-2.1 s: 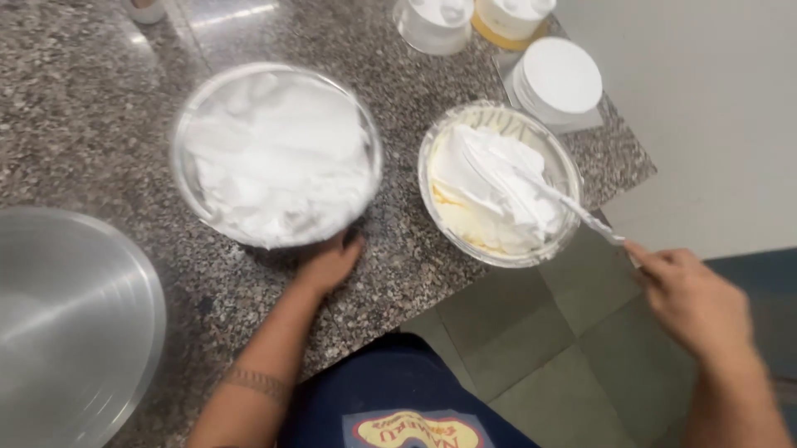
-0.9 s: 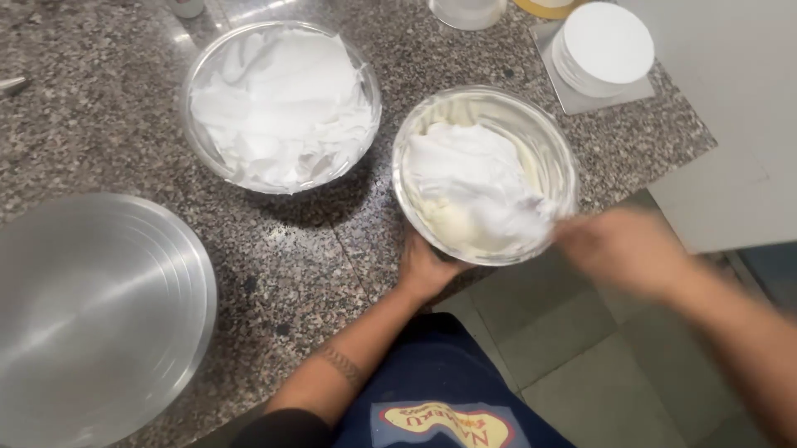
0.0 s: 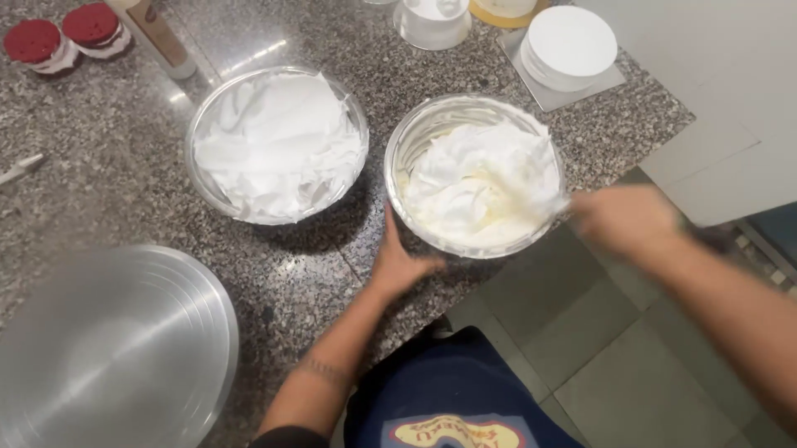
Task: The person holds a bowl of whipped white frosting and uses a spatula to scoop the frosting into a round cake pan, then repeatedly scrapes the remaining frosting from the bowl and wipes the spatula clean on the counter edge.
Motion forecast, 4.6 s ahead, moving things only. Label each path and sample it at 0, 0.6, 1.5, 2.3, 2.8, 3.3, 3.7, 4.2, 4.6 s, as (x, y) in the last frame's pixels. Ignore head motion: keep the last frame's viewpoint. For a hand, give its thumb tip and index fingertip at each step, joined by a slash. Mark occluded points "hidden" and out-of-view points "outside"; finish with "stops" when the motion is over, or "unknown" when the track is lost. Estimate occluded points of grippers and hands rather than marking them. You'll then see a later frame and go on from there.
steel bowl of pale yellow frosting: (474, 177) (471, 177) (486, 187) (473, 179) (484, 179) (487, 169) stops
long metal spatula with black handle: (548, 205) (553, 183) (519, 229) (553, 195) (554, 211) (527, 250) (556, 233) (544, 235) (667, 267)
left hand: (450, 258)/(386, 192) (451, 277)/(388, 218) (475, 276)/(418, 210) (452, 250)/(417, 198) (467, 249)/(421, 193) (469, 248)/(423, 190) (469, 247)/(425, 194) stops
right hand: (565, 228)/(558, 222) (579, 215)/(560, 200) (546, 238)/(545, 238) (573, 225)/(566, 220) (573, 225)/(582, 226) (579, 263)/(568, 249) (598, 252)/(598, 241) (574, 259)/(567, 271) (713, 293)/(702, 301)

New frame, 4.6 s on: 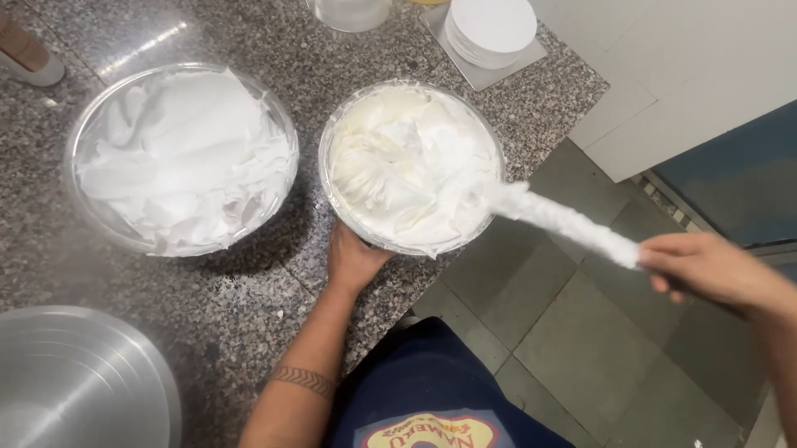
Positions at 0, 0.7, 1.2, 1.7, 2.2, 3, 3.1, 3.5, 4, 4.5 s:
steel bowl of pale yellow frosting: (413, 168) (417, 157) (415, 153) (397, 145) stops
long metal spatula with black handle: (592, 235) (550, 251) (499, 285) (546, 261) (492, 225) (424, 319) (380, 323) (371, 364) (452, 302) (396, 301)
round metal cake turntable: (62, 398) (62, 398) (62, 398) (62, 398) (62, 398) (62, 398) (62, 398) (62, 398) (62, 398) outside
left hand: (404, 245)/(356, 203) (387, 235)/(348, 199) (390, 232)/(347, 197) (385, 232)/(351, 201) (384, 249)/(363, 210) (328, 429)/(312, 400) outside/(298, 434) outside outside outside
right hand: (634, 254)/(625, 261) (613, 310)/(594, 272) (555, 314)/(534, 290) (599, 334)/(589, 302) (532, 301)/(525, 271) (459, 345)/(449, 332) (411, 341)/(404, 334) (410, 373)/(395, 367) (476, 361)/(476, 332) (411, 348)/(416, 320)

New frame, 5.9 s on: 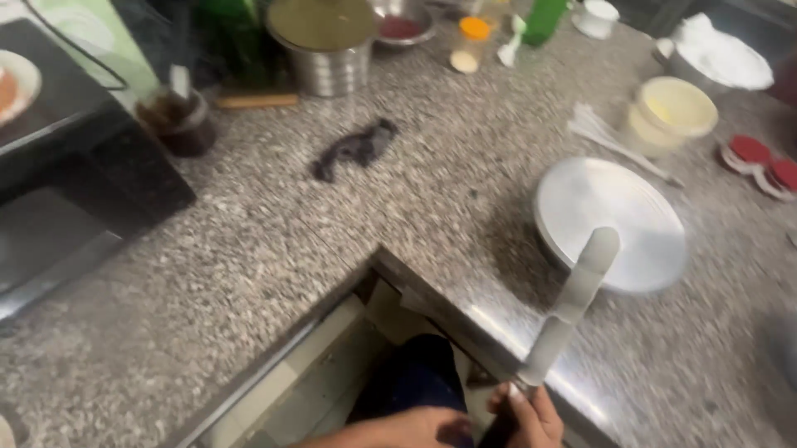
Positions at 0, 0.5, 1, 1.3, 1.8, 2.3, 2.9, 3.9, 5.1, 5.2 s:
long metal spatula with black handle: (550, 339) (407, 278) (314, 239) (308, 217) (283, 194) (296, 195) (241, 191) (356, 168) hidden hidden
dark crumpled cloth: (355, 148) (355, 148) (348, 145) (338, 160) (304, 150) (304, 171) (350, 212) (310, 184) (689, 329) (689, 329)
right hand: (517, 397)/(516, 380) (376, 143)/(379, 107) (370, 131)/(380, 131) (342, 147)/(347, 129) (308, 160)/(286, 144) (297, 156)/(281, 150) (347, 201)/(345, 185) (325, 199)/(293, 179) (507, 416)/(514, 386) outside/(572, 428)

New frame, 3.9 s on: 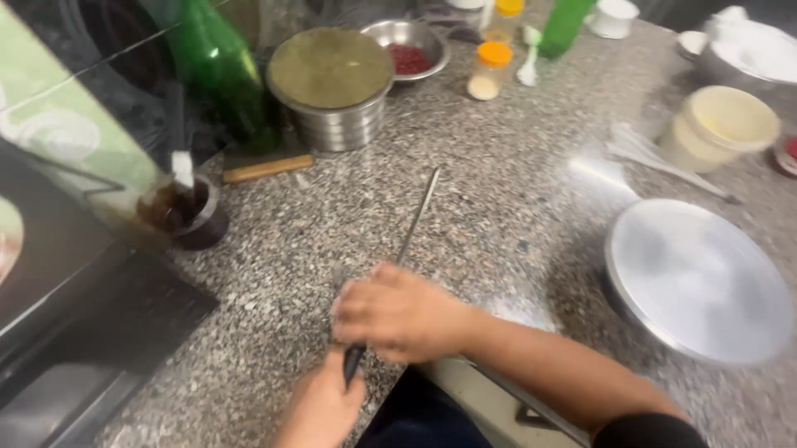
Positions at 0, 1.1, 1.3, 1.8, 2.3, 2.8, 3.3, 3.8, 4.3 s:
long metal spatula with black handle: (396, 264) hidden hidden outside outside outside outside outside outside
dark crumpled cloth: (352, 311) outside stops
right hand: (378, 342)/(340, 331) outside outside outside outside outside outside outside outside

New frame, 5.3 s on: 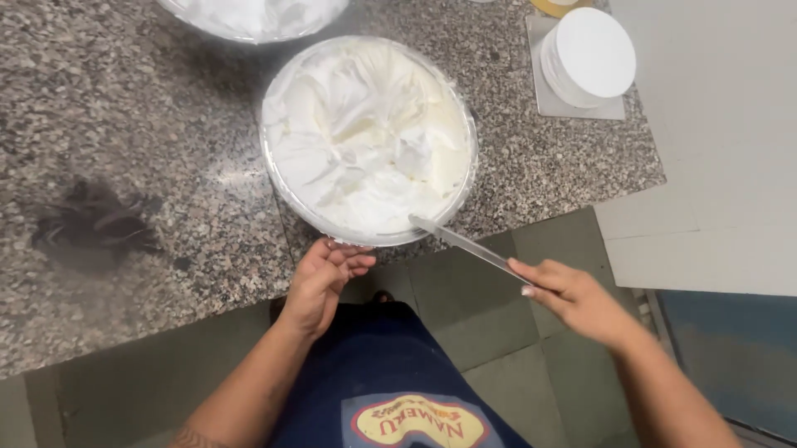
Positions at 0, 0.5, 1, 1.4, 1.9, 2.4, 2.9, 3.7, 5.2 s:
steel bowl of pale yellow frosting: (369, 142) (372, 146) (382, 162) (386, 163) (386, 167) (371, 151) (369, 146) (372, 147) (382, 171)
long metal spatula with black handle: (493, 259) (482, 261) (510, 272) (529, 231) (505, 260) (516, 238) (521, 223) (513, 234) (504, 263)
left hand: (343, 264)/(352, 242) (363, 244)/(368, 236) (341, 250)/(350, 249) (341, 255)/(350, 253) (351, 260)/(359, 254) (287, 223)/(297, 233) (312, 224)/(323, 222) (309, 219)/(318, 216) (349, 256)/(358, 253)
right hand: (526, 294)/(511, 261) (508, 295)/(498, 263) (550, 303)/(524, 269) (561, 268)/(548, 237) (510, 311)/(507, 281) (551, 279)/(527, 248) (554, 269)/(532, 238) (539, 280)/(525, 251) (529, 309)/(517, 276)

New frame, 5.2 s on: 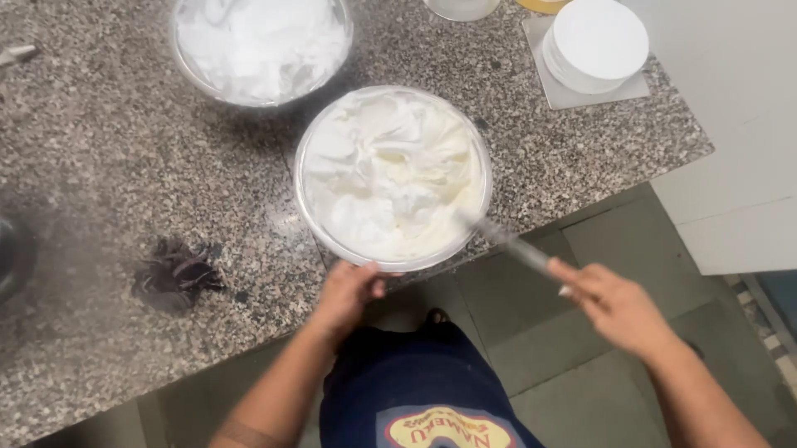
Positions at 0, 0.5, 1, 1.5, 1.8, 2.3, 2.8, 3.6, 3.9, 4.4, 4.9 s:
steel bowl of pale yellow frosting: (394, 179) (391, 157) (393, 160) (391, 154) (397, 162) (395, 166) (388, 165) (395, 166) stops
long metal spatula with black handle: (529, 255) (537, 228) (530, 246) (525, 238) (561, 260) (586, 322) (568, 216) (603, 132) (488, 199) (560, 189) (547, 227)
left hand: (375, 263)/(384, 259) (319, 227)/(356, 235) (365, 241)/(382, 242) (378, 238)/(391, 237) (353, 240)/(364, 239) (337, 236)/(352, 231) (331, 245)/(346, 241) (370, 270)/(350, 233) (367, 270)/(350, 235) (363, 270)/(348, 237) (361, 267)/(349, 249)
right hand: (561, 301)/(545, 268) (581, 273)/(555, 241) (571, 270)/(556, 238) (555, 274)/(547, 244) (565, 275)/(558, 257) (588, 333)/(581, 318) (586, 241)/(579, 205) (599, 199)/(585, 163) (513, 236)/(502, 203) (570, 243)/(567, 204) (554, 273)/(556, 236)

